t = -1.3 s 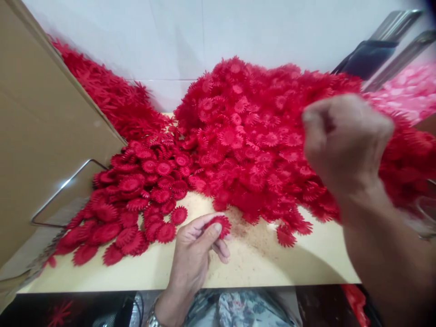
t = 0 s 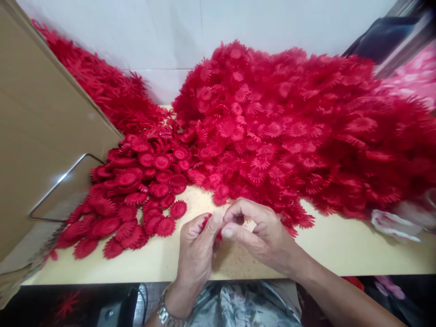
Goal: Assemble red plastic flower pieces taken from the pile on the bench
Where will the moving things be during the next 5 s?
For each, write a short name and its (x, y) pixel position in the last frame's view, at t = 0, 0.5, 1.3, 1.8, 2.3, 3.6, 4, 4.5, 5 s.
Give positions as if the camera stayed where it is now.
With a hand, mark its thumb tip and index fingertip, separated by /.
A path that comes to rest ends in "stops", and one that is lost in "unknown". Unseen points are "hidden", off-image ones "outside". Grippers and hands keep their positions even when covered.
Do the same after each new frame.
stack of red flower pieces: (215, 228) (223, 232) (224, 219) (217, 223) (222, 228) (219, 220) (208, 224) (217, 232) (208, 221)
red flower piece: hidden hidden hidden hidden hidden (233, 218) (238, 219) (239, 225) (236, 220)
left hand: (219, 212)/(216, 235) (212, 218)/(221, 242) (224, 214)/(226, 220) (223, 215)/(218, 229) (213, 221)/(219, 244) (230, 216)/(224, 217) (224, 216)/(221, 219) (239, 230)/(232, 229) (220, 219)/(212, 222)
right hand: (222, 228)/(228, 232) (231, 218)/(232, 229) (354, 73)/(327, 82) (260, 192)/(247, 185) (229, 229)/(232, 239) (237, 220)/(229, 226) (239, 216)/(240, 225) (236, 222)/(246, 234) (249, 217)/(248, 226)

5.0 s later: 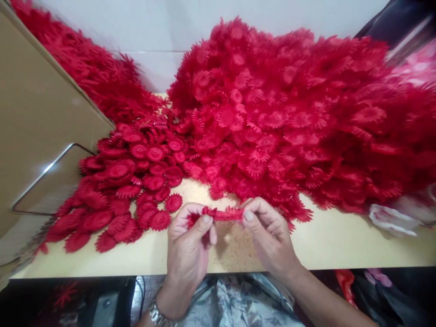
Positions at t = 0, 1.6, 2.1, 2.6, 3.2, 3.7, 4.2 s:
stack of red flower pieces: (203, 216) hidden (220, 209) (220, 217) (224, 222) (200, 221) (211, 215)
red flower piece: hidden hidden hidden hidden hidden (252, 199) (240, 207)
right hand: (246, 211)/(245, 221) (350, 48)/(336, 48) (221, 208)/(219, 207) (231, 213)/(219, 206) (228, 220)/(230, 229) (261, 197)/(261, 200) (243, 205)/(238, 198)

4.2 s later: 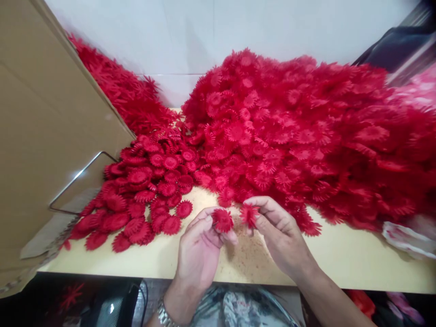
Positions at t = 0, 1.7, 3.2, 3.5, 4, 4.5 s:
large heap of red flower pieces: (287, 138) (287, 138) (287, 138) (293, 128) (302, 128) (290, 124)
right hand: (252, 213)/(247, 207) (316, 160)/(304, 166) outside outside (300, 211)/(316, 174) (292, 181)/(288, 141)

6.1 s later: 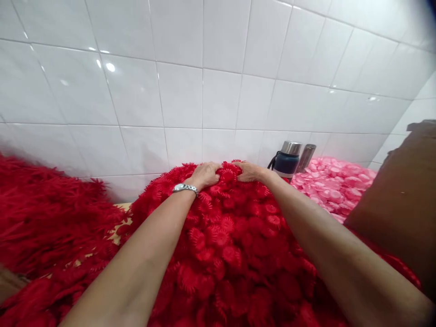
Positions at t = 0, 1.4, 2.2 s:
large heap of red flower pieces: hidden (253, 256) (222, 261)

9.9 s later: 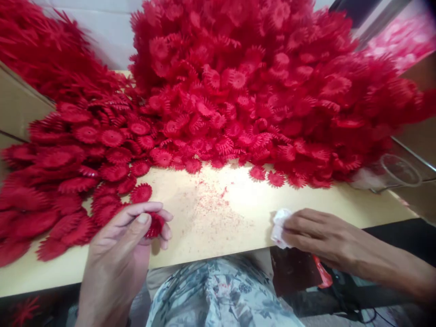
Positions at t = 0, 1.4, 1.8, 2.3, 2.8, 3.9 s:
stack of red flower pieces: (153, 225) (111, 264) (85, 273) (35, 293) (53, 283) (81, 273)
crumpled white cloth: (281, 228) (203, 251) (183, 261) (131, 268) (162, 195) (186, 204)
left hand: (153, 215)/(158, 207) (110, 251)/(116, 242) (82, 259)/(91, 249) (29, 284)/(39, 268) (51, 273)/(58, 261) (78, 265)/(87, 251)
right hand: (297, 242)/(277, 242) (215, 267)/(206, 262) (191, 270)/(178, 265) (137, 272)/(126, 266) (175, 203)/(167, 200) (196, 207)/(184, 208)

